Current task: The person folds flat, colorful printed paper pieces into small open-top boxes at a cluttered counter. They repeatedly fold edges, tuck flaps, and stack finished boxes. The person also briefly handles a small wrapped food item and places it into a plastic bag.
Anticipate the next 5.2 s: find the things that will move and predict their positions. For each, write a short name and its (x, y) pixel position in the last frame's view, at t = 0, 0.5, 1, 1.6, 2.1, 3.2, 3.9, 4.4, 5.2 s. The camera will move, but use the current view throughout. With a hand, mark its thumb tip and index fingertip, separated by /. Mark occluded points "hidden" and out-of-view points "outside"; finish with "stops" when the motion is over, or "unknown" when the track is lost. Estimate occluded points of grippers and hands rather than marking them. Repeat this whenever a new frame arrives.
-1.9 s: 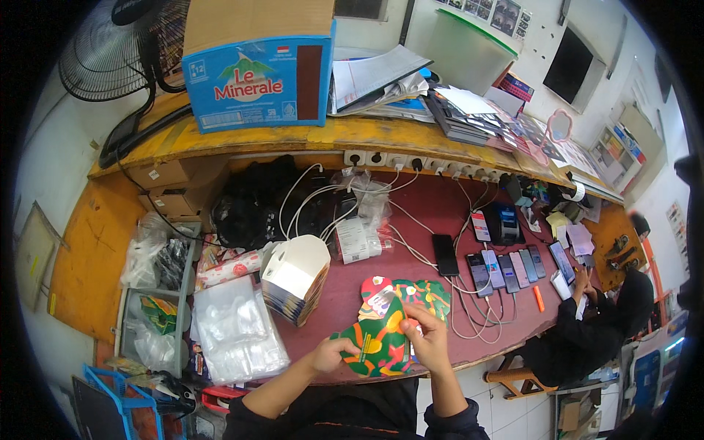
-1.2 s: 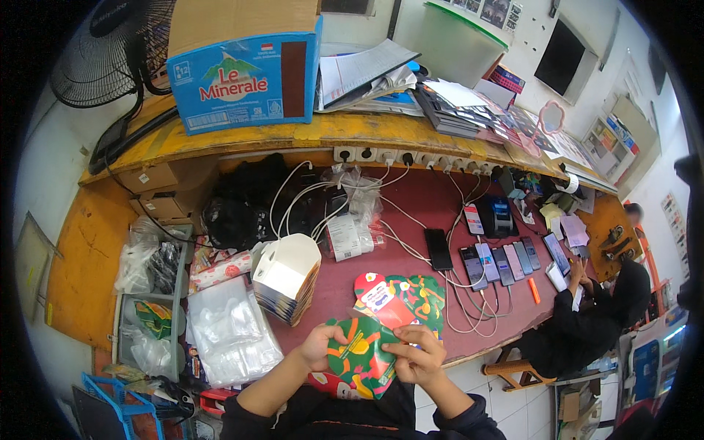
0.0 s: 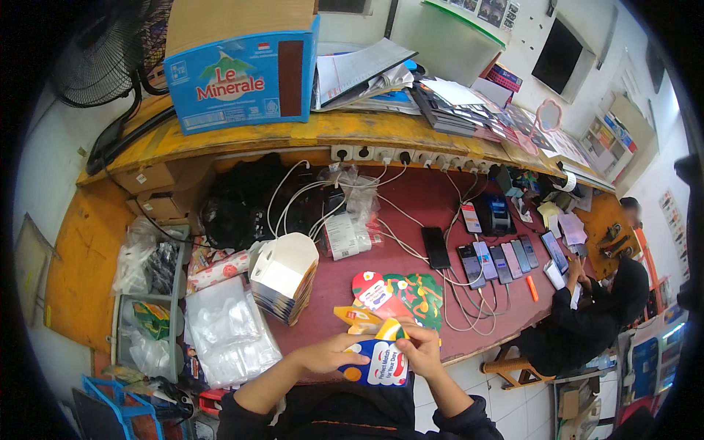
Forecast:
colorful printed paper box: (374, 350) (386, 314) (366, 315) (373, 361) (362, 331) (297, 257) (287, 265) (306, 276) (270, 273)
wrapped food roll in plastic bag: (220, 269) (220, 269) (220, 269) (220, 269) (220, 269) (220, 269) (220, 269) (220, 269) (216, 295)
left hand: (368, 361)/(380, 342) (371, 322)/(380, 316) (352, 351)/(376, 324) (356, 353)/(377, 334) (373, 342)/(384, 324) (261, 257)/(267, 234) (259, 269)/(264, 250) (255, 271)/(254, 251) (221, 298)/(204, 289)
right hand: (396, 341)/(391, 327) (414, 328)/(420, 339) (384, 344)/(402, 310) (407, 349)/(395, 348) (400, 347)/(403, 319) (296, 270)/(289, 255) (306, 292)/(297, 273) (292, 302)/(290, 286) (217, 306)/(200, 266)

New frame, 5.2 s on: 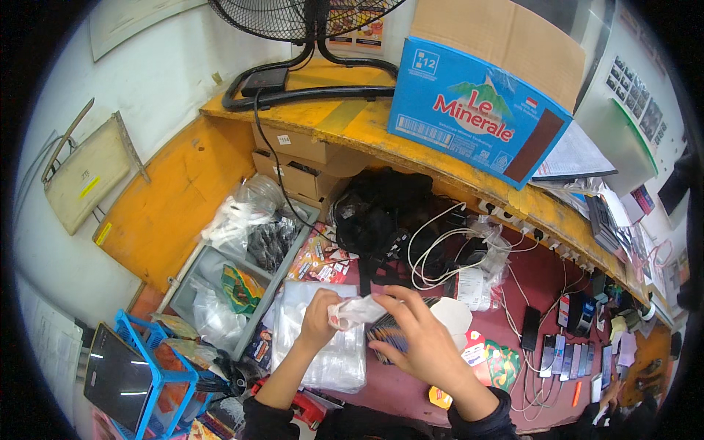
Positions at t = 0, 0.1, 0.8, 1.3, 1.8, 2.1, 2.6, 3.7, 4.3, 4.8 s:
wrapped food roll in plastic bag: (352, 313) (348, 328) (345, 352) (369, 371) (366, 386) (386, 404) (386, 360) (401, 363) (398, 388) (404, 412)
left hand: (348, 313)/(337, 301) (345, 325)/(335, 315) (353, 357)/(334, 340) (376, 383)/(362, 361) (367, 374)/(358, 356) (375, 393)/(363, 373) (384, 381)/(367, 358) (398, 383)/(386, 357) (400, 388)/(392, 365) (405, 411)/(406, 391)
right hand: (379, 345)/(383, 301) (366, 349)/(365, 316) (366, 364)/(366, 355) (382, 405)/(380, 393) (379, 413)/(396, 389) (403, 383)/(407, 375) (417, 374)/(425, 363) (397, 404)/(402, 385) (427, 397)/(439, 383) (424, 385)/(432, 380)

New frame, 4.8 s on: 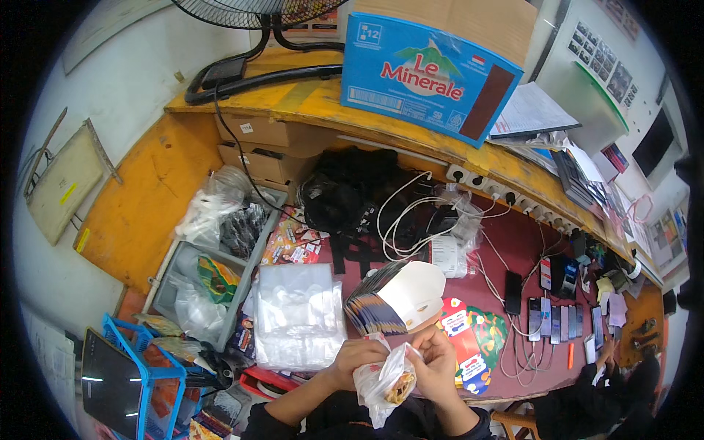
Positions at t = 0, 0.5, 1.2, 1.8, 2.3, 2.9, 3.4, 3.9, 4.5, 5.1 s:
wrapped food roll in plastic bag: (387, 382) (402, 393) (385, 374) (399, 349) (393, 387) (431, 387) (422, 405) (413, 365) (348, 329) (379, 353)
left hand: (388, 381)/(386, 359) (387, 408)/(401, 376) (392, 380)/(390, 358) (404, 365)/(388, 333) (398, 371)/(394, 354) (415, 419)/(417, 414) (422, 396)/(422, 370) (417, 367)/(401, 339) (371, 341)/(368, 315) (384, 368)/(379, 334)
right hand: (402, 350)/(410, 345) (418, 369)/(410, 371) (408, 355)/(408, 358) (389, 386)/(414, 374) (388, 417)/(388, 415) outside/(421, 437) outside (414, 400)/(439, 325) (384, 375)/(391, 355) (403, 384)/(402, 362)

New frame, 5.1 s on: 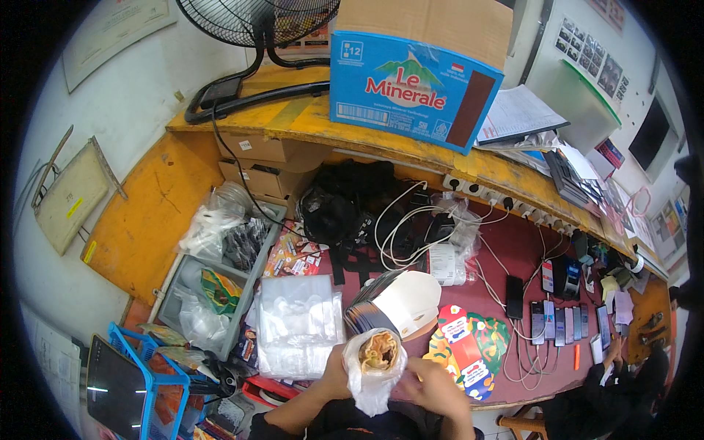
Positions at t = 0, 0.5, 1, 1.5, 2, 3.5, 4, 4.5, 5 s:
wrapped food roll in plastic bag: (375, 360) (388, 373) (386, 366) (371, 359) (394, 382) (399, 351) (423, 400) (474, 387) (460, 359)
left hand: (379, 374)/(375, 341) (387, 382)/(379, 353) (375, 376)/(368, 348) (379, 367)/(375, 350) (383, 371)/(381, 355) (406, 373)/(390, 342) (430, 402)/(437, 373) (475, 407)/(489, 393) (451, 373)/(454, 352)
right hand: (400, 390)/(399, 368) (386, 384)/(397, 350) (411, 387)/(403, 362) (420, 393)/(422, 365) (422, 357)/(418, 347) (416, 374)/(418, 362) (460, 414)/(458, 393) (544, 323)/(529, 328) (488, 350)/(490, 353)

